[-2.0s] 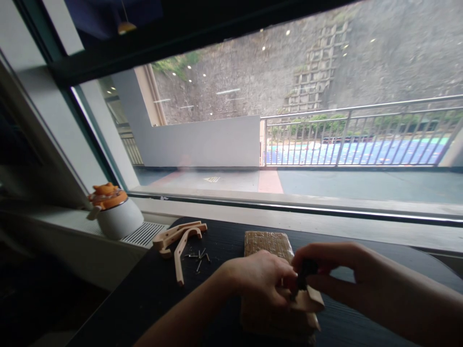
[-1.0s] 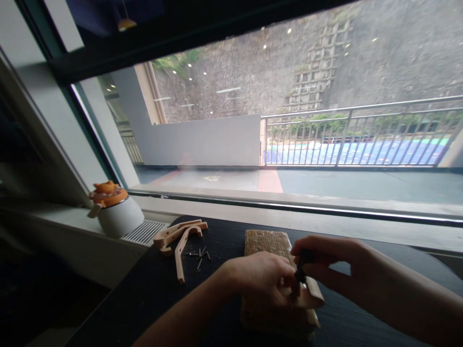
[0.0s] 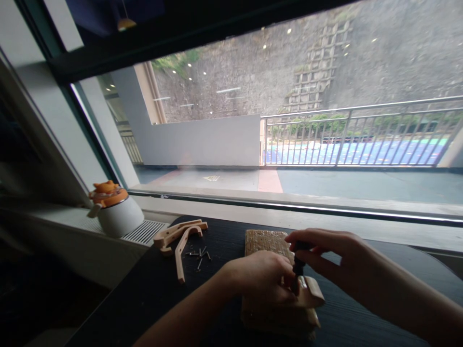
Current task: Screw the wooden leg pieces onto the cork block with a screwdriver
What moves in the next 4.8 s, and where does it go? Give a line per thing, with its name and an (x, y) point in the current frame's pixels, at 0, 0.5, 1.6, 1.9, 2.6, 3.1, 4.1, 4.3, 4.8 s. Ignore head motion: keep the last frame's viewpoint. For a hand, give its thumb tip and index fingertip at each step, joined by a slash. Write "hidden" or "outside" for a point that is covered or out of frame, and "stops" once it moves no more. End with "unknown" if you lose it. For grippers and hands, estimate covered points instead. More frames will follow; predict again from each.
left hand: (292, 298)/(294, 299) (292, 299)/(294, 300) (293, 303)/(293, 302) (294, 303)/(293, 302) (293, 305)/(290, 302) (294, 310)/(297, 303) (291, 310)/(295, 302) stops
right hand: (295, 252)/(283, 243) (296, 251)/(280, 230) (296, 266)/(279, 252) (296, 260)/(278, 241) (293, 254)/(277, 245) (290, 251)/(281, 250) (297, 253)/(277, 235) (296, 252)/(284, 244) (294, 254)/(275, 237)

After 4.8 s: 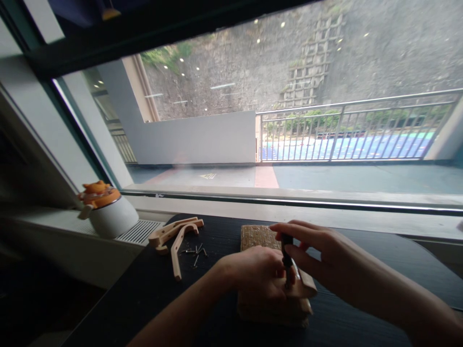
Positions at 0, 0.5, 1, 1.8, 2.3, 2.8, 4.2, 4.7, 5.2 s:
left hand: (283, 301)/(285, 292) (284, 302)/(282, 292) (287, 299)/(286, 290) (288, 298)/(282, 292) (287, 302)/(276, 289) (286, 298)/(284, 293) (288, 299)/(281, 286) (287, 289)/(284, 286) (289, 291)/(283, 289)
right hand: (286, 246)/(268, 231) (285, 245)/(274, 239) (285, 247)/(270, 241) (287, 245)/(272, 231) (281, 248)/(264, 229) (281, 252)/(271, 241) (280, 252)/(278, 257) (281, 255)/(277, 259) (282, 246)/(273, 244)

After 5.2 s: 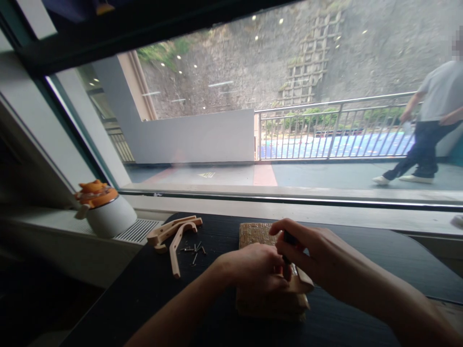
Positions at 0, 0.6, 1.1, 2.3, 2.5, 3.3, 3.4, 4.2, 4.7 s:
right hand: (279, 243)/(271, 241) (281, 245)/(271, 239) (281, 247)/(271, 246) (281, 245)/(275, 242) (283, 247)/(270, 236) (284, 247)/(272, 235) (288, 250)/(270, 233) (285, 245)/(271, 232) (282, 249)/(273, 246)

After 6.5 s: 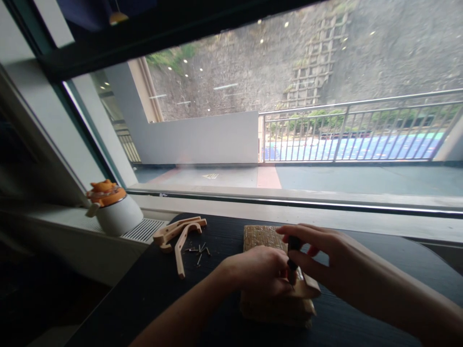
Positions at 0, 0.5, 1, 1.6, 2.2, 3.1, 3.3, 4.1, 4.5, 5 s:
black-handled screwdriver: (294, 253) (296, 252) (288, 245) (294, 244) (298, 247) (301, 249) (297, 256) (299, 254) (303, 251) (301, 255)
right hand: (290, 250)/(276, 236) (291, 246)/(276, 234) (285, 250)/(269, 235) (287, 248)/(273, 226) (291, 245)/(283, 240) (293, 250)/(284, 243) (295, 263)/(276, 243) (292, 256)/(277, 242) (295, 251)/(282, 240) (297, 257)/(279, 241)

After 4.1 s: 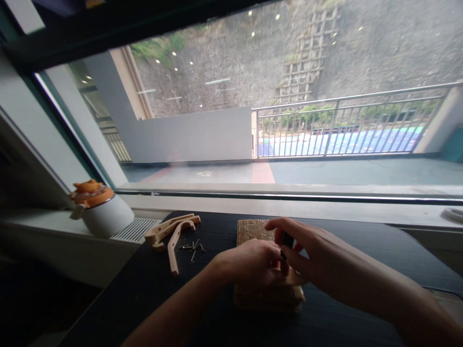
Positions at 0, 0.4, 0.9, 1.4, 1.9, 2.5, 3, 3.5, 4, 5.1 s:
black-handled screwdriver: (287, 244) (291, 241) (289, 245) (294, 243) (290, 244) (291, 244) (289, 245) (277, 245) (273, 246) (282, 244)
left hand: (281, 277)/(280, 279) (283, 278)/(284, 279) (282, 278)/(284, 280) (282, 277)/(285, 279) (284, 277)/(283, 279) (281, 279)/(288, 280) (270, 273)/(277, 274) (273, 285)/(275, 275) (275, 285)/(272, 275) (280, 282)/(278, 278)
right hand: (280, 246)/(266, 234) (284, 242)/(272, 232) (285, 247)/(268, 233) (288, 243)/(275, 235) (286, 244)/(269, 231) (287, 248)/(270, 234) (285, 243)/(270, 228) (276, 248)/(259, 233) (273, 256)/(256, 242) (285, 248)/(266, 231)

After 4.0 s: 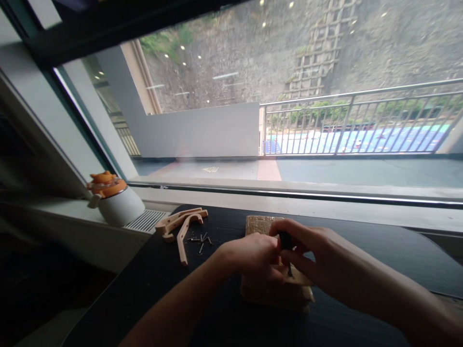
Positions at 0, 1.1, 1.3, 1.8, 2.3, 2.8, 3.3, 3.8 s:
black-handled screwdriver: (285, 243) (295, 241) (295, 241) (298, 245) (296, 241) (296, 242) (293, 243) (298, 242)
left hand: (285, 281)/(282, 271) (291, 279)/(288, 275) stops
right hand: (285, 252)/(267, 237) (298, 245)/(278, 227) (299, 247)/(280, 233) (299, 241)/(280, 229) (296, 235)/(282, 228) (297, 234)/(284, 230) (298, 235)/(280, 228) (297, 229)/(292, 228)

